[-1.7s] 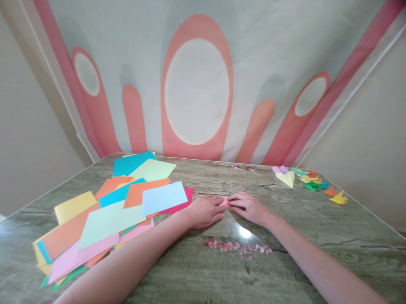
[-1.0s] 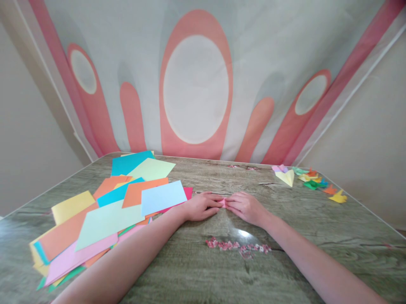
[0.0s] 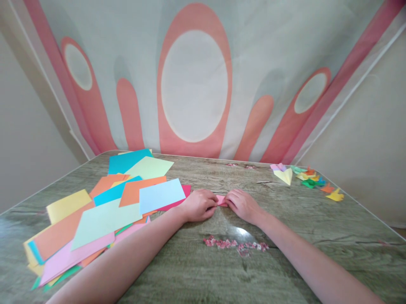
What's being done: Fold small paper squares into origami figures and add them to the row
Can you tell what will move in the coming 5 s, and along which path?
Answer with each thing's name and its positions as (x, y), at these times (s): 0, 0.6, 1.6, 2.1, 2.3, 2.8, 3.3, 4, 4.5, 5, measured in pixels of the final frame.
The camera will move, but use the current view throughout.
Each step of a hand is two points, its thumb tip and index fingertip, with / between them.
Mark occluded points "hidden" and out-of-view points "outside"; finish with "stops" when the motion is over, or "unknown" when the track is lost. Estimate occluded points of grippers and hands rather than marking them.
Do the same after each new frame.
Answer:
left hand: (216, 209)/(218, 210) (218, 205)/(218, 206) (218, 204)/(218, 205) (218, 201)/(216, 205) (217, 199)/(216, 204) (221, 201)/(217, 202) (219, 201)/(217, 202) (218, 199)/(217, 203) (220, 201)/(218, 203) (221, 202)/(218, 200)
right hand: (227, 201)/(226, 203) (227, 202)/(226, 204) (225, 200)/(226, 204) (225, 200)/(226, 204) (225, 200)/(226, 204) (225, 201)/(226, 204) (225, 201)/(226, 203) (225, 201)/(227, 203) (225, 201)/(226, 203) (226, 201)/(227, 190)

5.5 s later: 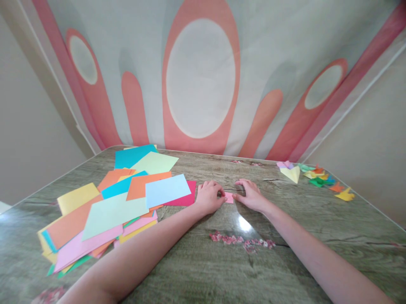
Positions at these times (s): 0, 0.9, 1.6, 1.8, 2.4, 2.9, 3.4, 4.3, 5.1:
left hand: (226, 199)/(224, 196) (226, 199)/(223, 196) (207, 179)/(202, 166) (197, 172)/(194, 164) (225, 197)/(225, 196) (226, 204)/(227, 205) (222, 198)/(226, 198) (224, 196)/(224, 198) (225, 196)/(227, 194)
right hand: (234, 195)/(236, 184) (234, 199)/(226, 200) (238, 198)/(231, 200) (238, 198)/(231, 200) (238, 200)/(229, 198) (236, 201)/(230, 200) (230, 202)/(227, 201) (232, 203)/(224, 202) (229, 200)/(226, 200)

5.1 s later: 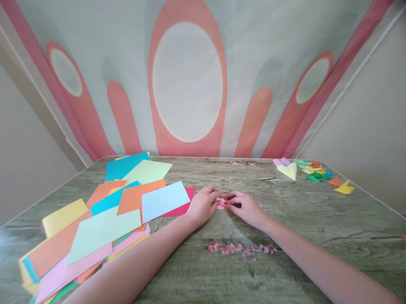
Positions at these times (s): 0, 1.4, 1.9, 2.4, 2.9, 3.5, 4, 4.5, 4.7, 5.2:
left hand: (221, 202)/(223, 200) (218, 211)/(222, 205) (218, 210)/(222, 203) (216, 210)/(221, 202) (212, 209)/(216, 205) (213, 212)/(219, 204) (220, 205)/(217, 201) (224, 204)/(219, 192) (224, 202)/(220, 193) (223, 200)/(221, 203)
right hand: (225, 206)/(223, 206) (241, 213)/(221, 207) (237, 212)/(220, 210) (235, 211)/(220, 207) (234, 212)/(222, 209) (233, 213)/(221, 209) (235, 211)/(222, 212) (228, 209)/(226, 201) (228, 204)/(227, 206) (229, 203)/(229, 205)

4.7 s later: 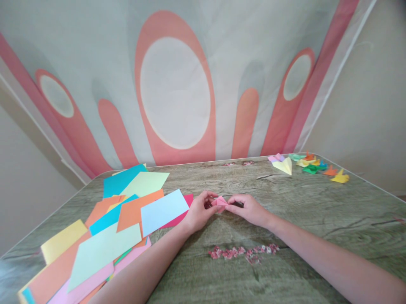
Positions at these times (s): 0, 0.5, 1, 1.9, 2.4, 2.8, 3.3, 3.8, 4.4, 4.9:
left hand: (223, 206)/(218, 198) (222, 204)/(220, 207) (223, 210)/(222, 207) (222, 208)/(221, 212) (221, 206)/(220, 210) (221, 206)/(221, 204) (221, 205)/(221, 204) (221, 206)/(221, 205) (220, 206)/(222, 205) (221, 212)/(224, 210)
right hand: (227, 208)/(226, 210) (228, 206)/(228, 209) (231, 205)/(230, 208) (228, 208)/(229, 212) (228, 208)/(229, 211) (228, 208)/(229, 211) (236, 207)/(224, 209) (236, 212)/(223, 210) stops

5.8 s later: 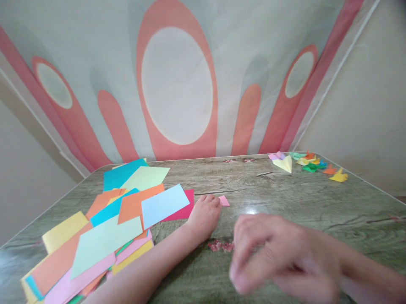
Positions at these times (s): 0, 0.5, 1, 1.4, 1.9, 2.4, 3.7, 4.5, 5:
left hand: (219, 213)/(220, 212) (217, 213)/(220, 209) (216, 214)/(219, 206) (215, 213)/(223, 203) (214, 208)/(225, 200) (219, 209)/(220, 200) (219, 203)/(219, 204) (219, 199)/(218, 202) (220, 197)/(217, 198)

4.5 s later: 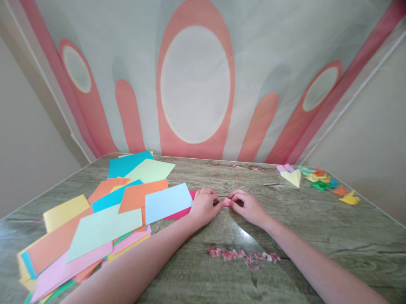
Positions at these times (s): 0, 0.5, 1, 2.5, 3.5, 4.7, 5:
left hand: (224, 202)/(221, 205) (225, 201)/(221, 202) (225, 203)/(226, 205) (221, 212)/(226, 207) (220, 208)/(224, 203) (230, 205)/(228, 200) (228, 203)/(225, 195)
right hand: (231, 202)/(232, 207) (230, 202)/(232, 206) (230, 202)/(231, 203) (233, 210)/(224, 206) (239, 207)/(226, 206) (231, 204)/(229, 198) (234, 201)/(230, 199)

